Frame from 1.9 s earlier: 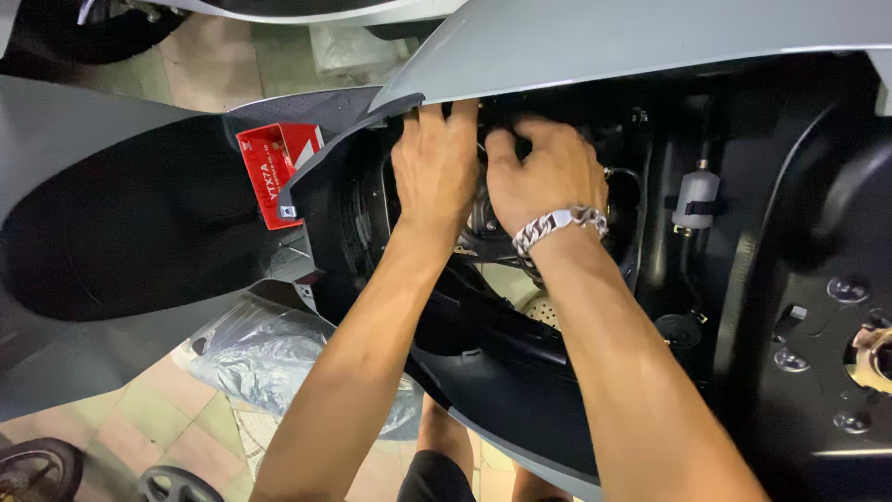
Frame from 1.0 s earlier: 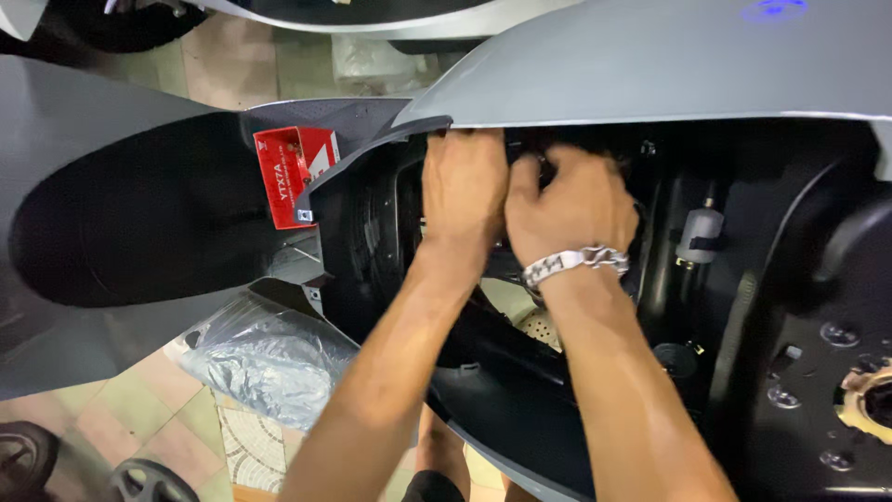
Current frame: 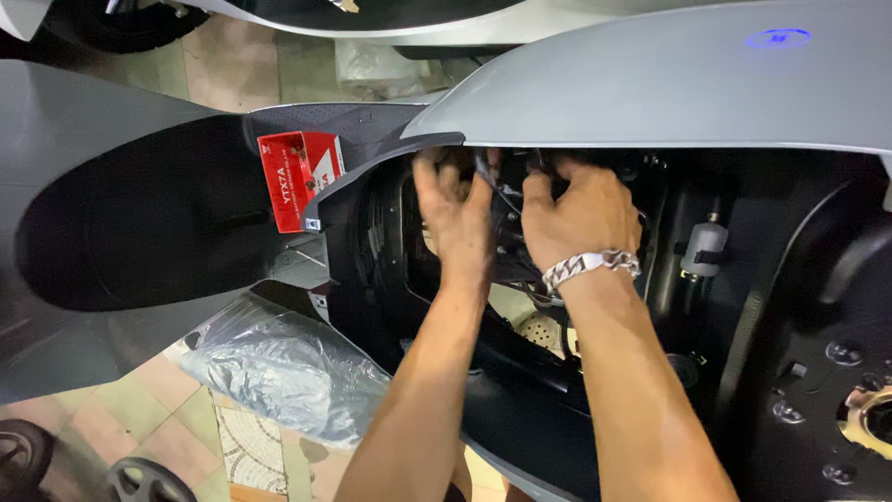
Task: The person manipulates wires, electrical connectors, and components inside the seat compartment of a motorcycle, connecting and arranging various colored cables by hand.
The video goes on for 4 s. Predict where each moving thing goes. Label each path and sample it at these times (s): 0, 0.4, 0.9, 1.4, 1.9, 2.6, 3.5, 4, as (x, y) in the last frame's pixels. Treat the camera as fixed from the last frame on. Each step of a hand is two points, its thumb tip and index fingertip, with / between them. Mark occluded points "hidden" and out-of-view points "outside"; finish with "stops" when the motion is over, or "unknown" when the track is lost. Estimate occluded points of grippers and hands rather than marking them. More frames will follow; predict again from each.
black cable bundle: (513, 170) (514, 167) (526, 170) (522, 157) (528, 155) (506, 156) (553, 148) (575, 147)
left hand: (496, 159)/(445, 125) (506, 143)/(477, 116) (503, 153)/(482, 126) (499, 155)/(486, 112) (494, 152)/(504, 122) (489, 155)/(486, 130) (528, 144)/(493, 123) (539, 148)/(504, 125)
right hand: (536, 174)/(550, 166) (538, 171)/(546, 173) (543, 171)/(556, 174) (545, 169)/(557, 178) (555, 162)/(562, 180) (493, 157)/(552, 163) (558, 140)/(594, 149) (580, 164)/(612, 156)

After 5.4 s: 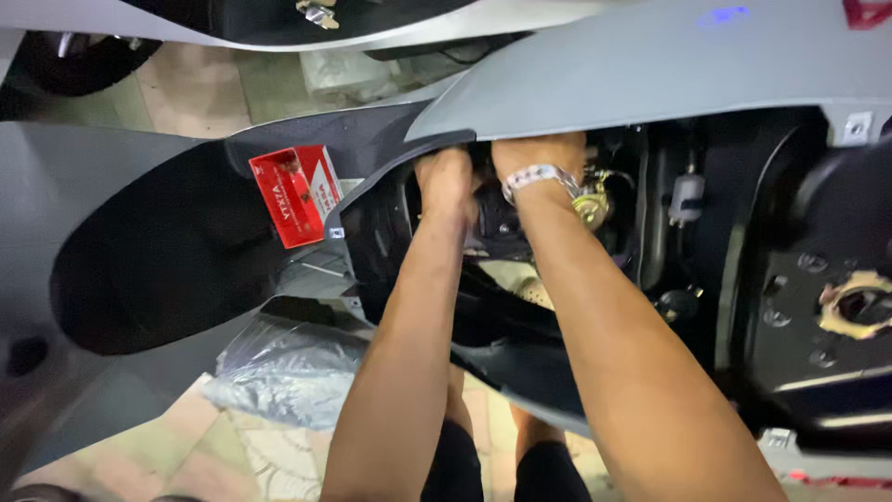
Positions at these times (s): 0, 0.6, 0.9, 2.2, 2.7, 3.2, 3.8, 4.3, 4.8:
black cable bundle: hidden hidden (487, 156) (504, 152) (500, 142) (496, 151) (530, 119) stops
small white plastic connector: hidden hidden hidden hidden hidden hidden hidden (592, 377) (611, 396)
left hand: (464, 126)/(465, 123) (465, 126)/(502, 136) (448, 127)/(483, 122) (470, 119)/(480, 106) (467, 121)/(473, 100) (447, 124)/(432, 120) (476, 264)/(454, 244) (469, 280)/(442, 252) (485, 309)/(461, 271)
right hand: (497, 100)/(524, 81) (496, 130)/(546, 119) (508, 160)/(561, 167) (476, 153)/(503, 154) (475, 160)/(524, 143) (491, 162)/(520, 147) (635, 283)/(621, 268) (595, 414)/(598, 407) (635, 362)/(613, 345)

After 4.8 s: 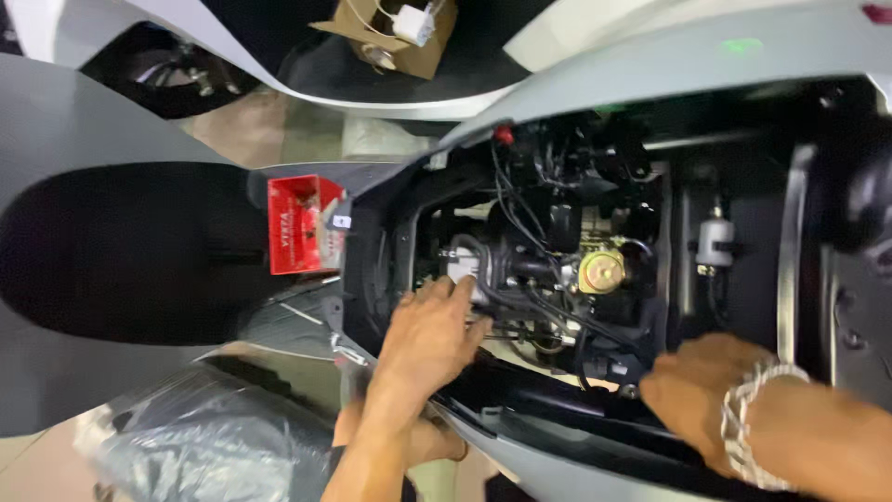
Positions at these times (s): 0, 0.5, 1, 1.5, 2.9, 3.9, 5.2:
small white plastic connector: (616, 431) (633, 465) (647, 384) (662, 292) hidden hidden hidden
black-sleeved bunch of colored wire connectors: (563, 226) (564, 257) (564, 286) (554, 248) (541, 243) (546, 241) hidden
left hand: (485, 325)/(468, 280) (525, 330)/(502, 277) (566, 261)/(573, 261) (563, 205)/(560, 210) (492, 267)/(504, 233) (522, 276)/(517, 223) (737, 175)/(719, 102)
right hand: (646, 393)/(622, 376) (670, 464)/(657, 442) (738, 477)/(703, 445) (678, 328)/(665, 309) (564, 288)/(554, 200) (558, 264)/(551, 197) (740, 301)/(736, 263)

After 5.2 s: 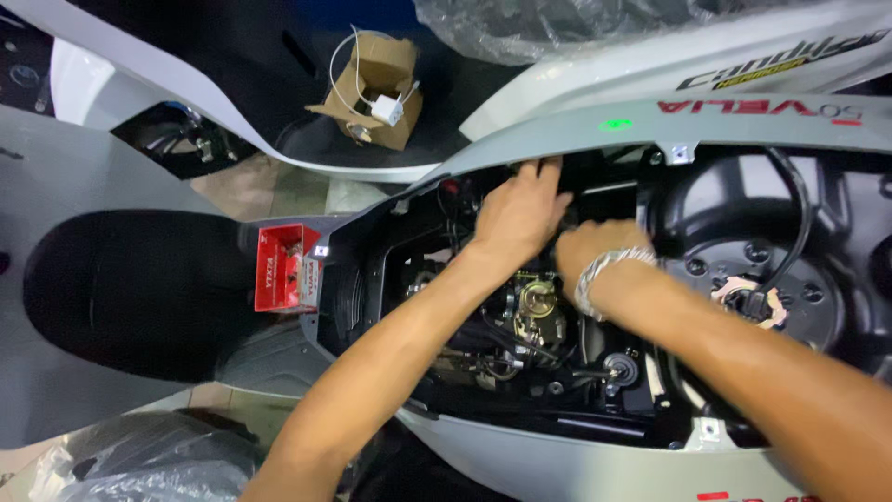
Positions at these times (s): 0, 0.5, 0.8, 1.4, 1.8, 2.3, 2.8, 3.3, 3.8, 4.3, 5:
small white plastic connector: hidden hidden hidden hidden hidden hidden hidden hidden (562, 306) (567, 282) (574, 251)
black-sleeved bunch of colored wire connectors: hidden hidden hidden hidden hidden hidden hidden hidden hidden (468, 251) (490, 264)
left hand: (571, 198)/(556, 155) (577, 152)/(565, 135) (566, 191)/(567, 166) (547, 163)/(551, 191) (542, 165)/(534, 181) (540, 160)/(537, 183) (531, 161)/(538, 183) (540, 272)/(541, 239) (534, 278)/(536, 234) (472, 365)/(476, 349) (476, 232)/(485, 247)
right hand: (589, 285)/(588, 262) (566, 289)/(562, 280) (557, 297)/(558, 275) (575, 151)/(575, 174) (580, 167)/(582, 170) (576, 143)/(573, 152) (568, 140)/(573, 150) (579, 305)/(581, 301) (563, 326)/(557, 334) (564, 307)/(566, 314) (581, 267)/(573, 263)

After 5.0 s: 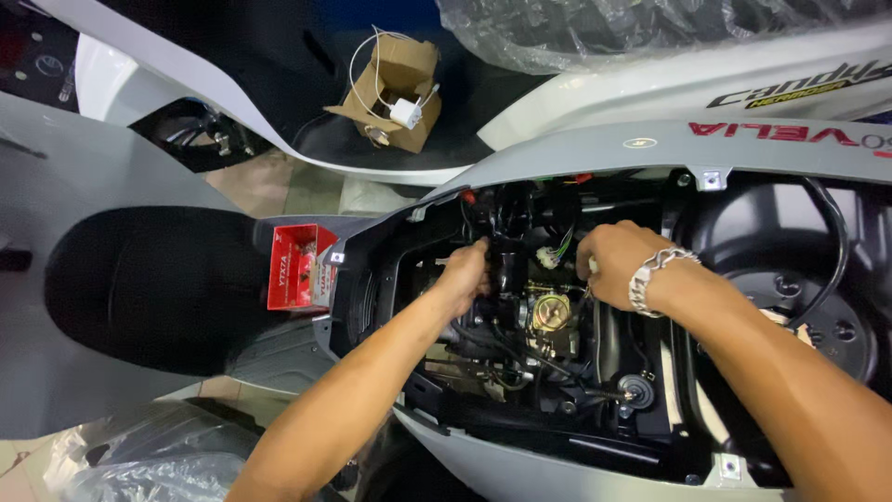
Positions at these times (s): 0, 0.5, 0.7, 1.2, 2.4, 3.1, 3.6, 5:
small white plastic connector: (592, 265) hidden hidden hidden hidden (620, 201) (634, 187) (624, 197)
left hand: (490, 237)/(498, 253) (500, 251)/(505, 259) (454, 258)/(447, 250) (448, 292)/(451, 254) (470, 347)/(470, 313) (577, 221)/(570, 211) (615, 187)/(603, 180) (605, 189)/(592, 173)
right hand: (598, 282)/(590, 277) (582, 235)/(568, 234) (591, 248)/(573, 242) (523, 262)/(530, 266) (588, 167)/(596, 135) (635, 222)/(649, 219) (647, 201)/(665, 213) (631, 213)/(651, 221)

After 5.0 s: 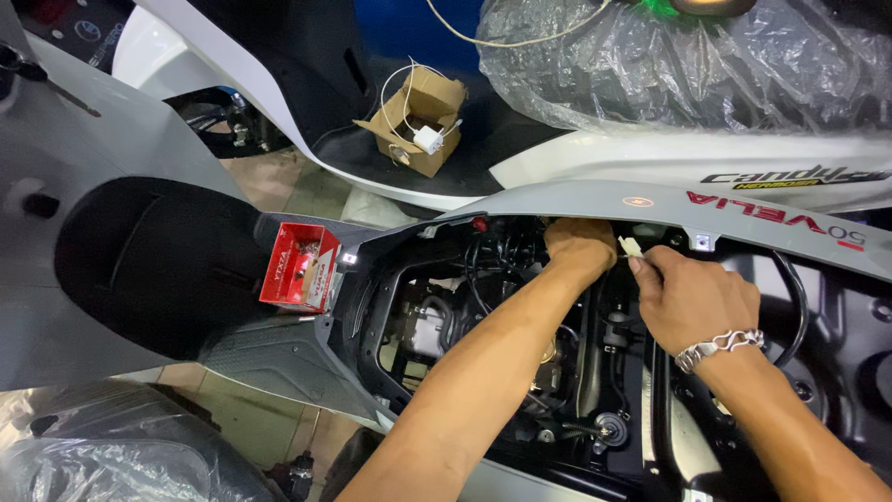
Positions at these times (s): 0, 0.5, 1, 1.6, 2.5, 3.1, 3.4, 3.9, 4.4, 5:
small white plastic connector: (630, 247) (632, 245) (630, 244) (630, 243) (561, 286) (540, 266) (526, 262) (557, 228) (570, 223) (600, 227)
left hand: (607, 239)/(596, 224) (607, 200)/(599, 202) (607, 207)/(599, 211) (596, 228)/(589, 225) (486, 226)/(490, 230) (484, 224)/(489, 230) (483, 219)/(486, 228) (481, 221)/(486, 231) (477, 222)/(486, 229) (473, 224)/(484, 230)
right hand: (635, 261)/(649, 272) (636, 262)/(651, 270) (634, 259)/(647, 268) (633, 259)/(649, 266) (544, 305)/(548, 289) (527, 278)/(539, 277) (517, 273)/(532, 266) (554, 245)/(569, 236) (546, 236)/(565, 221) (586, 240)/(615, 258)

